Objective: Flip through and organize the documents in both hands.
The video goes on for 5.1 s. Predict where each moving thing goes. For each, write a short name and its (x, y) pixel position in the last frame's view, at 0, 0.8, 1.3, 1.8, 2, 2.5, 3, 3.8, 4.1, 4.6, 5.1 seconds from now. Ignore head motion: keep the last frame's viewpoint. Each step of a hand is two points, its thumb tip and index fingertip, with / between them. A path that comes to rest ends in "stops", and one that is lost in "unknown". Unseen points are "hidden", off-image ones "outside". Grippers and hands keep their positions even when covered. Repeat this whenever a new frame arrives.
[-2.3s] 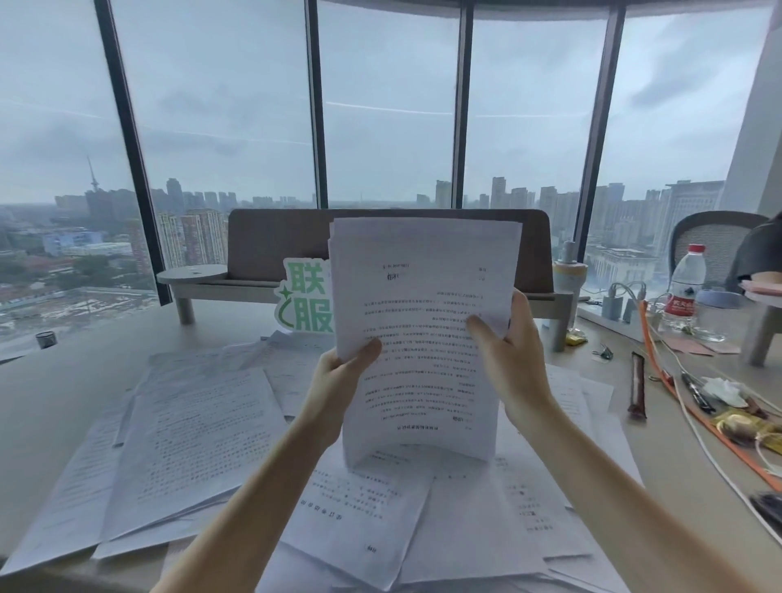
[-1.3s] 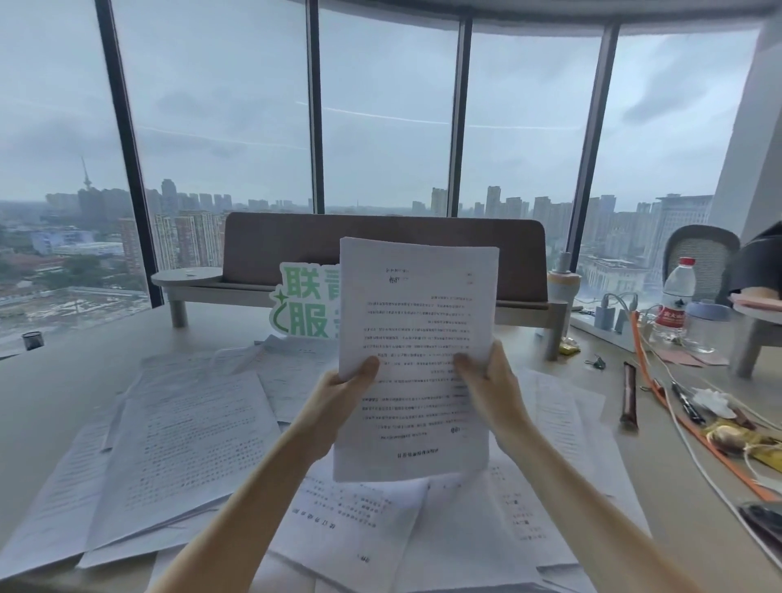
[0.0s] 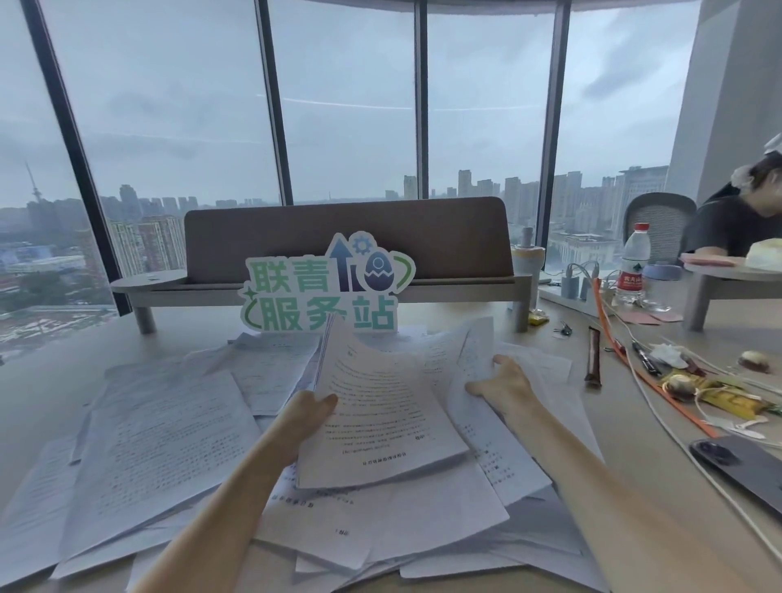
stack of printed documents: (373, 410) (371, 405) (372, 407) (373, 407) (374, 407) (372, 407) (368, 407) (393, 374) (391, 378) (387, 378) (389, 304)
printed sheets with half-blank top page: (489, 410) (495, 405) (499, 413) (498, 411) (500, 407) (477, 357) (415, 308) (396, 371) (391, 377) (382, 380) hidden
left hand: (332, 399)/(334, 413) (334, 395)/(338, 402) (336, 397)/(341, 405) (337, 397)/(341, 404) (337, 397)/(341, 405) (337, 397)/(338, 407) (336, 392)/(339, 394) (350, 381)/(345, 376) (352, 383)/(349, 381) (349, 383)/(349, 374) (345, 348)/(351, 335)
right hand: (467, 389)/(486, 365) (490, 376)/(505, 376) (513, 392)/(522, 385) (507, 391)/(516, 380) (497, 393)/(507, 384) (474, 331)/(492, 342) (413, 252)/(429, 260) (446, 339)/(458, 354) (453, 356)/(444, 349) (437, 366)/(429, 352) (446, 326)/(439, 307)

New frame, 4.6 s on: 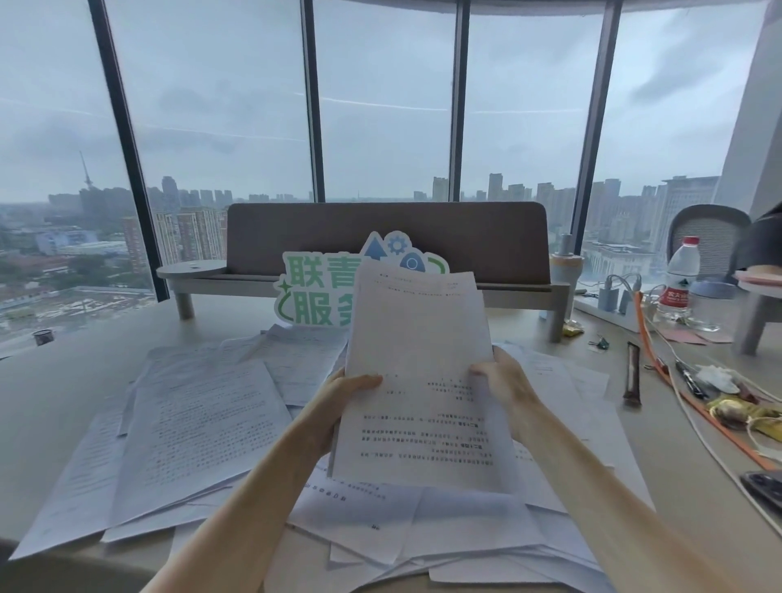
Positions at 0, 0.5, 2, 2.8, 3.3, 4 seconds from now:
stack of printed documents: (419, 379) (427, 305) (426, 342) (409, 353) (396, 411) (398, 414)
printed sheets with dense text: (540, 471) (540, 471) (540, 471) (540, 471) (540, 471) (552, 443)
left hand: (382, 381)/(382, 372) (381, 346)/(387, 334) (385, 352)/(395, 354) (367, 352)/(375, 357) (365, 401)/(359, 409) (364, 401)/(360, 409)
right hand: (471, 371)/(462, 356) (484, 331)/(478, 312) (469, 277)/(488, 253) (462, 354)/(453, 336) (501, 397)/(535, 388) (509, 401)/(533, 387)

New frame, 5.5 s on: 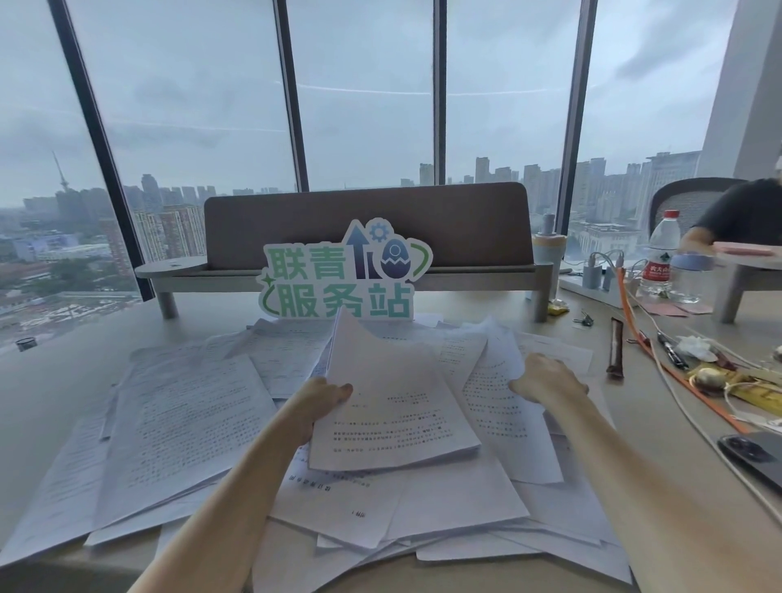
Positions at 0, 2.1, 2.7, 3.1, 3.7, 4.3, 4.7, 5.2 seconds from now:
stack of printed documents: (385, 401) (396, 368) (408, 371) (406, 326) (408, 314) (412, 327) stops
printed sheets with dense text: (507, 403) (413, 367) (413, 374) (411, 325) hidden hidden hidden hidden
left hand: (351, 389)/(347, 395) (342, 339)/(353, 348) (373, 372)/(376, 365) (371, 347)/(373, 343) (311, 298)/(376, 290) (357, 309)/(382, 309) (365, 324)/(376, 320) (371, 341)/(377, 335)
right hand: (516, 388)/(529, 376) (474, 359)/(468, 356) (463, 359)/(456, 362) (462, 336)/(459, 309) (462, 318)/(469, 291) (458, 322)/(465, 304) (453, 273)/(488, 224) (456, 301)/(460, 284)

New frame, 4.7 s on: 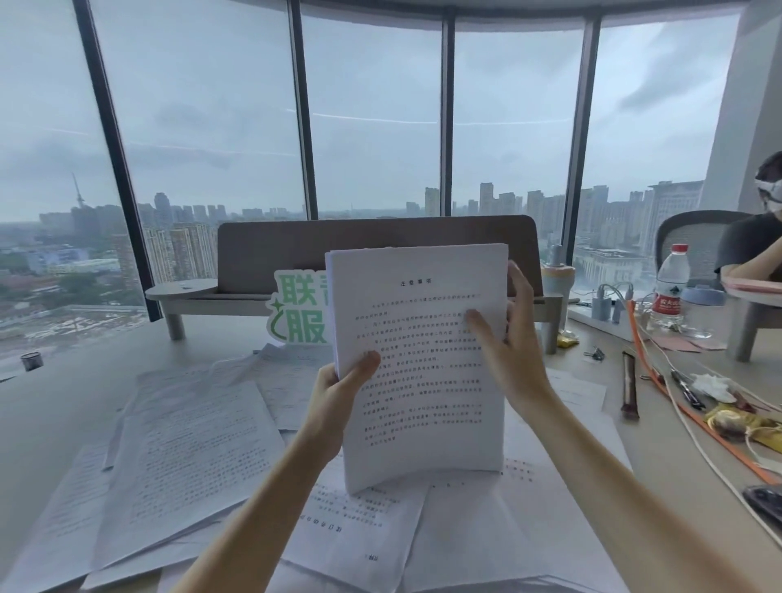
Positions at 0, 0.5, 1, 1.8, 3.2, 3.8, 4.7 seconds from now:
stack of printed documents: (419, 364) (418, 363) (404, 418) (404, 438) stops
contract sheets with title cover: (556, 477) (556, 477) (556, 477) (550, 472) (551, 460) (552, 456) (533, 426)
left hand: (377, 359)/(388, 355) (382, 376)/(388, 370) (368, 397)/(374, 411) (363, 415)/(367, 432) stops
right hand: (467, 311)/(502, 263) (469, 337)/(472, 320) (475, 389)/(493, 401) (515, 417)/(547, 418) (540, 399)/(570, 397) (541, 403)/(571, 392) (542, 396)/(556, 393)

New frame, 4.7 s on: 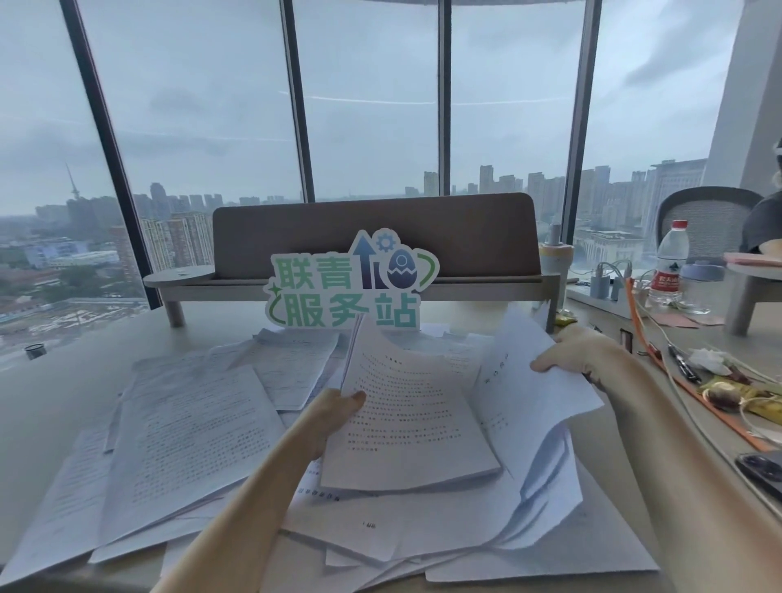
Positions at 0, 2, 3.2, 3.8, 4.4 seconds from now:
stack of printed documents: (403, 416) (398, 402) (421, 393) (420, 327) (416, 333)
contract sheets with title cover: (528, 397) (466, 368) (428, 392) (419, 325) hidden
left hand: (363, 395)/(364, 408) (372, 377)/(373, 383) (384, 374)/(383, 367) (374, 342)/(381, 336) (382, 358)/(388, 362)
right hand: (538, 371)/(552, 368) (493, 352)/(496, 350) (468, 362)/(460, 361) (470, 297)/(487, 246) (463, 262)/(503, 218)

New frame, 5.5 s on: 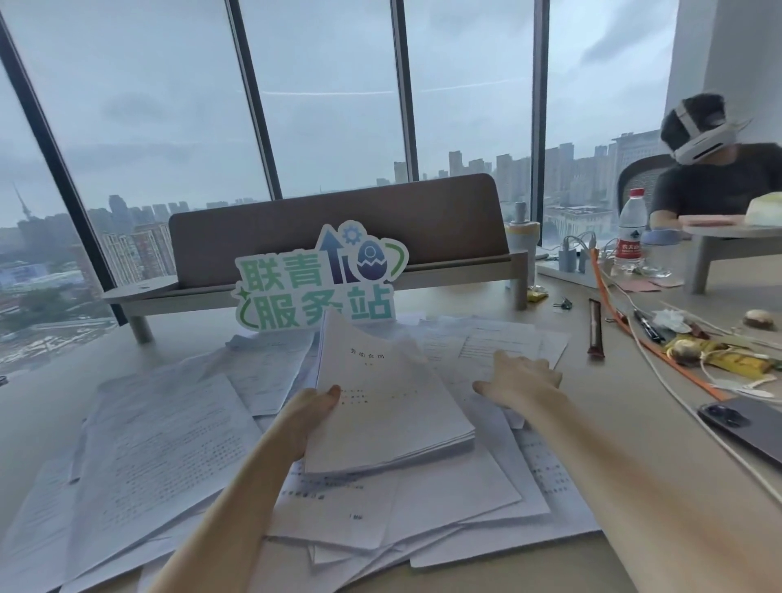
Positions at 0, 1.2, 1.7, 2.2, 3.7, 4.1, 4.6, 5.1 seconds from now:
stack of printed documents: (379, 397) (383, 397) (383, 400) (384, 393) (391, 401) (393, 411) (401, 428) (388, 389)
sparsely printed white sheet: (501, 367) (486, 351) (496, 353) (497, 345) (498, 379) (489, 358) (401, 298) (427, 372)
left hand: (340, 389)/(341, 405) (343, 388)/(342, 402) (343, 388)/(342, 402) (342, 387)/(341, 399) (350, 387)/(356, 397) (356, 397)/(358, 404) (353, 400)/(357, 405) (352, 372)/(351, 375)
right hand: (473, 382)/(502, 362) (481, 381)/(505, 344) (475, 385)/(509, 338) (485, 365)/(519, 347) (503, 340)/(507, 355) (484, 335)/(488, 343) (429, 228)/(423, 234) (466, 350)/(468, 350)

